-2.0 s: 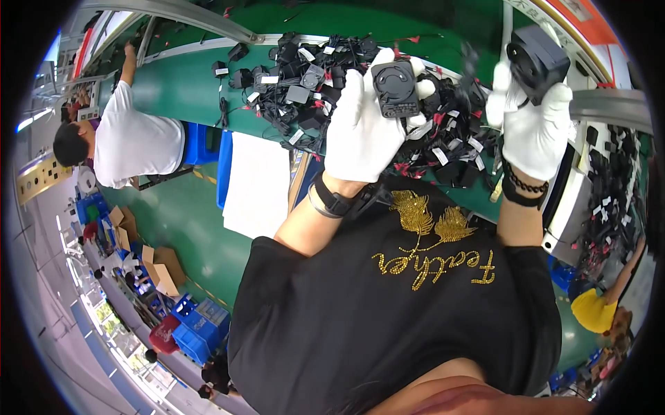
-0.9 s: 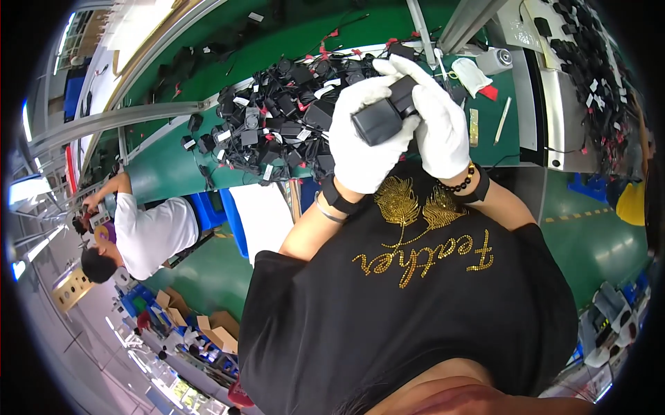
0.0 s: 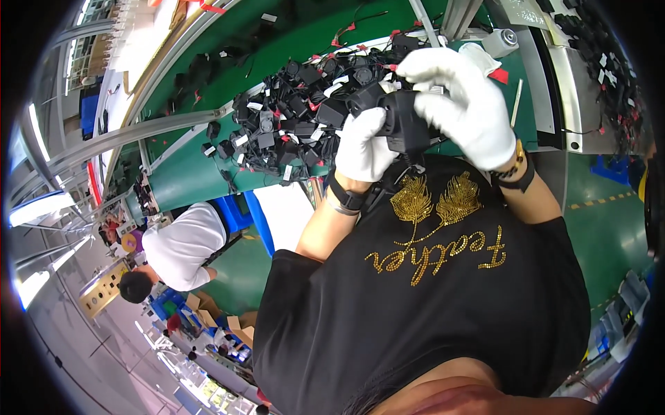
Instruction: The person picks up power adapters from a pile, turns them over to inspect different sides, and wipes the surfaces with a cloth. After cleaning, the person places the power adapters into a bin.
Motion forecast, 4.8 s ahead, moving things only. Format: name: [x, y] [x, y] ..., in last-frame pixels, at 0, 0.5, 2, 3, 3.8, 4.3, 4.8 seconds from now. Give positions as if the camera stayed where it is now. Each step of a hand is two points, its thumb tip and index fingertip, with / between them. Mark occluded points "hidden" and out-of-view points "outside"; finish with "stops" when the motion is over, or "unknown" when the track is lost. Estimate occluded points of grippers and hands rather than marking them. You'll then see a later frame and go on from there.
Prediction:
black power adapter with cable: [368, 102] [367, 107] [374, 114] [371, 96] [443, 31] [492, 59] hidden
black power adapter with cable: [407, 121] [413, 124] [425, 131] [416, 88] [481, 34] [539, 72] hidden
left hand: [375, 112]/[389, 87] [393, 118]/[391, 88] [407, 130]/[393, 97] [412, 105]/[387, 79] outside [346, 5]/[342, 6] [299, 62]/[300, 57]
right hand: [417, 107]/[410, 72] [418, 166]/[435, 109] [435, 170]/[469, 154] [431, 118]/[439, 82] [507, 31]/[453, 6] [574, 69]/[502, 16] unknown

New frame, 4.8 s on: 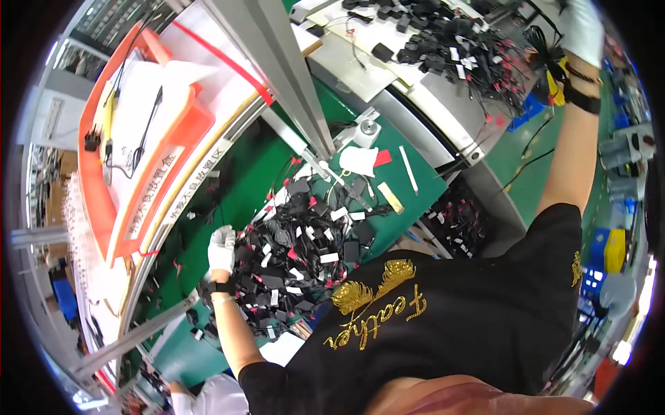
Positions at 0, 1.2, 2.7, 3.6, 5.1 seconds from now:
black power adapter with cable: hidden hidden [286, 291] [290, 256] hidden
black power adapter with cable: hidden hidden [301, 249] [281, 230] hidden
left hand: [230, 235]/[228, 228] [243, 189]/[241, 186] [268, 283]/[265, 268] [307, 256]/[273, 235] [251, 230]/[238, 213]

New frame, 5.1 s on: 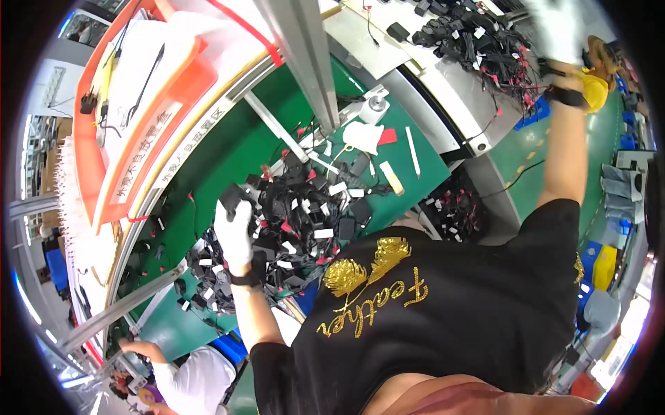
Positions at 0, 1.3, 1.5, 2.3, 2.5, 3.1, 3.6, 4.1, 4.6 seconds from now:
black power adapter with cable: [233, 199] [355, 243] [380, 266] [277, 242] [283, 250] [295, 245] [284, 229] [305, 185] [325, 189]
black power adapter with cable: hidden hidden [280, 193] [316, 200] [305, 220] [310, 215] [289, 210] [323, 160] [356, 166]
left hand: [245, 204]/[232, 186] [363, 250]/[348, 223] [383, 279]/[382, 251] [254, 248]/[268, 214] [313, 249]/[271, 221] [318, 231]/[281, 230] [240, 240]/[269, 200] [211, 183]/[190, 170] [199, 158]/[195, 153]
right hand: outside [339, 145]/[334, 160] [285, 178]/[273, 195] [331, 188]/[305, 187] [315, 220]/[300, 204] [311, 194]/[288, 186] [302, 255]/[279, 180] [336, 143]/[298, 142] [383, 147]/[319, 141]

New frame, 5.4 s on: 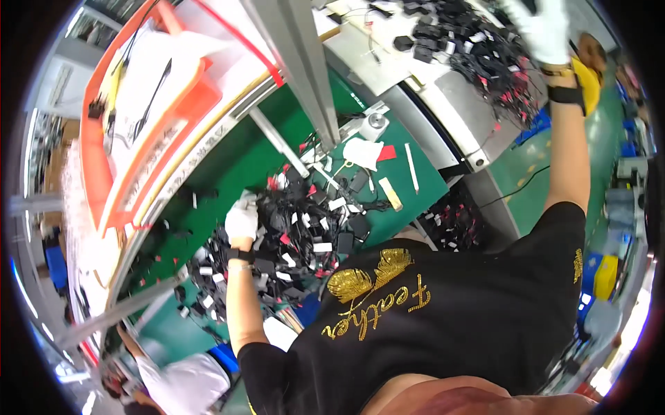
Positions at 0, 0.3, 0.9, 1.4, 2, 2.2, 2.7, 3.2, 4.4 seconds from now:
black power adapter with cable: hidden hidden [252, 179] [207, 284] [222, 273] [238, 275] [275, 266] hidden [238, 236]
black power adapter with cable: hidden hidden hidden hidden [229, 233] [260, 245] [276, 234] hidden [263, 221]
left hand: [252, 202]/[254, 197] [259, 215]/[262, 206] [254, 179]/[245, 171] [193, 289]/[191, 267] [241, 268]/[208, 265] [261, 271]/[224, 254] [298, 274]/[256, 234] [268, 249]/[274, 232] [201, 237]/[220, 212]
right hand: [486, 1]/outside [443, 49]/[442, 27] [317, 152]/[303, 132] [194, 175]/[197, 164] [223, 251]/[220, 215] [258, 246]/[247, 212] [300, 276]/[278, 212] [313, 273]/[275, 237] [266, 202]/[238, 220]

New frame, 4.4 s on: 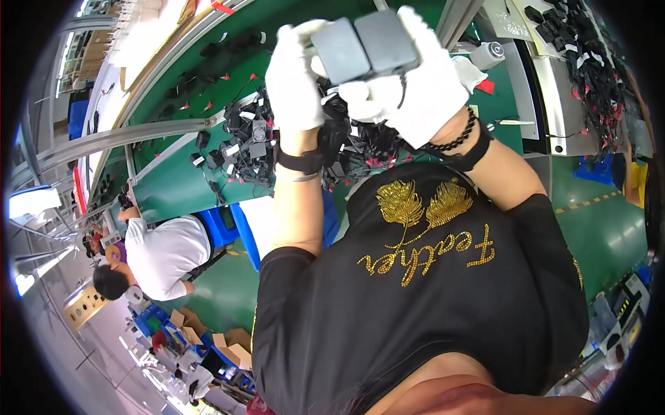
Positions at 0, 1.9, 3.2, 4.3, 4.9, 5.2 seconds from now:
black power adapter with cable: hidden hidden [266, 112] [344, 87] [401, 86] [432, 90]
black power adapter with cable: hidden hidden [347, 116] [392, 61] [449, 73] [478, 82]
left hand: [294, 34]/[324, 29] [423, 152]/[415, 137] [247, 120]/[254, 107] [305, 74]/[331, 50] [420, 121]/[395, 55] [437, 125]/[428, 54]

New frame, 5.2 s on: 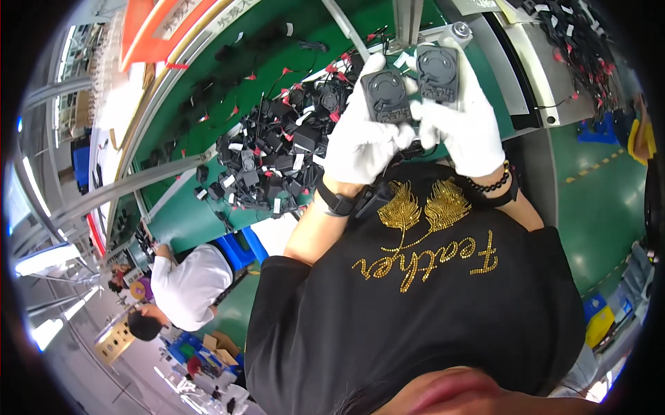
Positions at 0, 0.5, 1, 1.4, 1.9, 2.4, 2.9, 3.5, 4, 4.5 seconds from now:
black power adapter with cable: [386, 96] [447, 130] [398, 111] [362, 147] [392, 113] [385, 92] [376, 56] [379, 61] hidden hidden
black power adapter with cable: [437, 74] [504, 97] [471, 99] [480, 180] [448, 80] [400, 67] [409, 39] [417, 49] hidden hidden
black power adapter with cable: hidden hidden hidden hidden hidden hidden hidden hidden [234, 97] [208, 129]
left hand: [393, 133]/[378, 58] [371, 86]/[468, 70] [348, 74]/[408, 67] [284, 168]/[382, 68] [423, 136]/[401, 75] [381, 89]/[377, 57] [294, 28]/[287, 3] [274, 66]/[278, 62] [234, 114]/[234, 94] [219, 141]/[206, 118]
right hand: [428, 105]/[441, 46] [518, 120]/[478, 81] [456, 114]/[451, 86] [444, 229]/[480, 52] [441, 106]/[451, 59] [381, 111]/[398, 49] [437, 24]/[371, 25] [442, 37]/[376, 34] unknown

